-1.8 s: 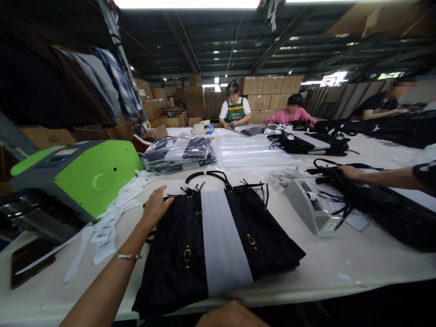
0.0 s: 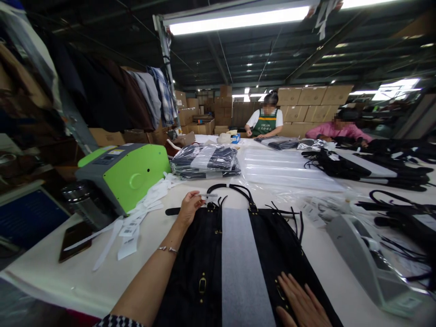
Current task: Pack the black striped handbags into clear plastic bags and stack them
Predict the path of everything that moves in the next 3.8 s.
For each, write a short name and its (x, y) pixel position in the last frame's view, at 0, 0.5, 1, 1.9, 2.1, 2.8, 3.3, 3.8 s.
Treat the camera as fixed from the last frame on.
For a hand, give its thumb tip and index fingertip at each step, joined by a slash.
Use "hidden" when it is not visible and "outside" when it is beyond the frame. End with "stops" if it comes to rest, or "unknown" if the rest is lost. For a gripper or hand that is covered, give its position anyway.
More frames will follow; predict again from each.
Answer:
left hand: (202, 195)/(201, 194) (199, 269)/(211, 246) (212, 203)/(208, 205) (193, 232)/(197, 232) (198, 234)/(200, 227) (203, 236)/(200, 229) (195, 228)/(193, 218) (195, 243)/(201, 239)
right hand: (277, 310)/(277, 278) (277, 311)/(275, 280) (278, 309)/(275, 280) (282, 303)/(278, 280) (269, 262)/(264, 253) (224, 208)/(223, 208) (207, 236)/(209, 233) (208, 240)/(209, 238)

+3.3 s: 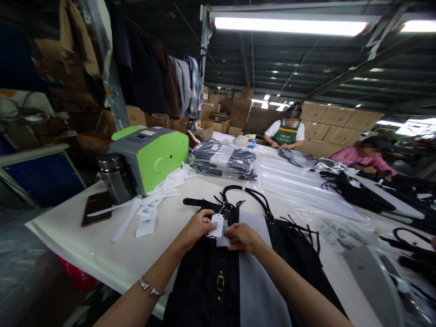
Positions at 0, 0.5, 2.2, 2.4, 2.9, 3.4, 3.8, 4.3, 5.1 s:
left hand: (218, 224)/(214, 213) (215, 238)/(220, 236) (209, 214)/(207, 217) (206, 211)/(205, 217) (209, 199)/(208, 200) (206, 216)/(195, 221) (194, 244)/(185, 255) (179, 270)/(173, 275) (216, 226)/(210, 210)
right hand: (225, 234)/(228, 232) (225, 238)/(227, 236) (314, 241)/(312, 252) (302, 235)/(304, 246) (290, 237)/(293, 246) (303, 249)/(306, 258) (316, 285)/(316, 296) (328, 297)/(330, 312) (282, 228)/(287, 219)

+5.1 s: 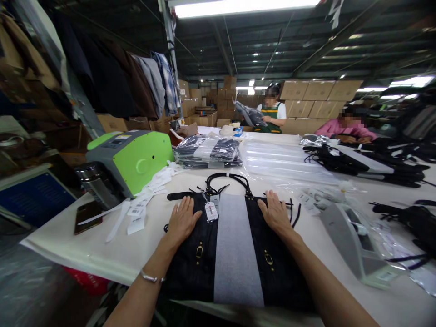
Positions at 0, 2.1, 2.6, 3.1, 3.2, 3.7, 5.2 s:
black handbag with white stripe: (236, 243) (283, 250) (241, 221) (249, 229) (251, 228) (249, 228) (251, 232)
left hand: (200, 211)/(194, 199) (222, 226)/(223, 227) (209, 300)/(217, 288) (268, 284)/(262, 284) (233, 247)/(231, 251) (194, 234)/(189, 238) (214, 182)/(210, 182)

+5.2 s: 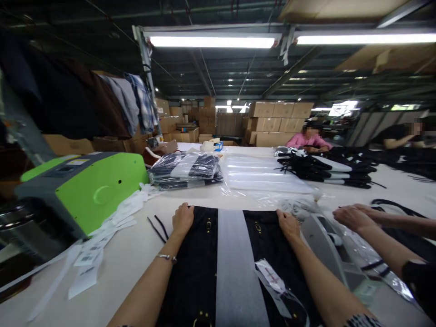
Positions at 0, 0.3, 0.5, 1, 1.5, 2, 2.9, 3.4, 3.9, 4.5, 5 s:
left hand: (192, 205)/(188, 205) (189, 207)/(187, 211) (191, 207)/(189, 209) (199, 206)/(195, 211) (198, 202)/(192, 210) (197, 244)/(195, 229) (276, 284)/(264, 296) (265, 260)/(263, 265) (271, 321)/(288, 325) (263, 269)/(263, 269) (248, 233)/(246, 230)
right hand: (280, 209)/(279, 217) (276, 210)/(278, 217) (279, 212)/(280, 219) (258, 203)/(260, 211) (262, 203)/(263, 208) (280, 249)/(280, 232) (272, 275)/(267, 258) (276, 262)/(273, 261) (277, 267)/(278, 243) (276, 263)/(273, 265) (247, 242)/(252, 243)

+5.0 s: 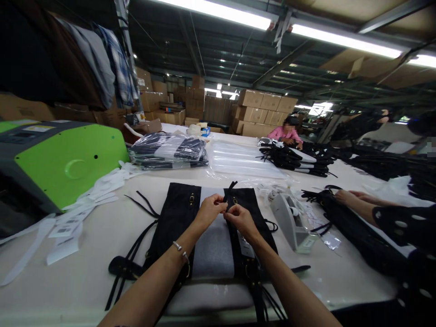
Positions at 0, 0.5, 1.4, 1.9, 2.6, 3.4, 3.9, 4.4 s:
left hand: (227, 204)/(225, 202) (198, 203)/(204, 208) (184, 210)/(179, 212) (149, 226)/(156, 220) (124, 256)/(133, 245) (188, 194)/(182, 185) (189, 189)/(184, 182) (223, 180)/(221, 178)
right hand: (225, 213)/(229, 214) (228, 211)/(232, 212) (232, 215)/(233, 205) (227, 226)/(230, 213) (227, 221)/(229, 211) (248, 197)/(249, 192) (234, 189)/(237, 184) (234, 186)/(237, 183)

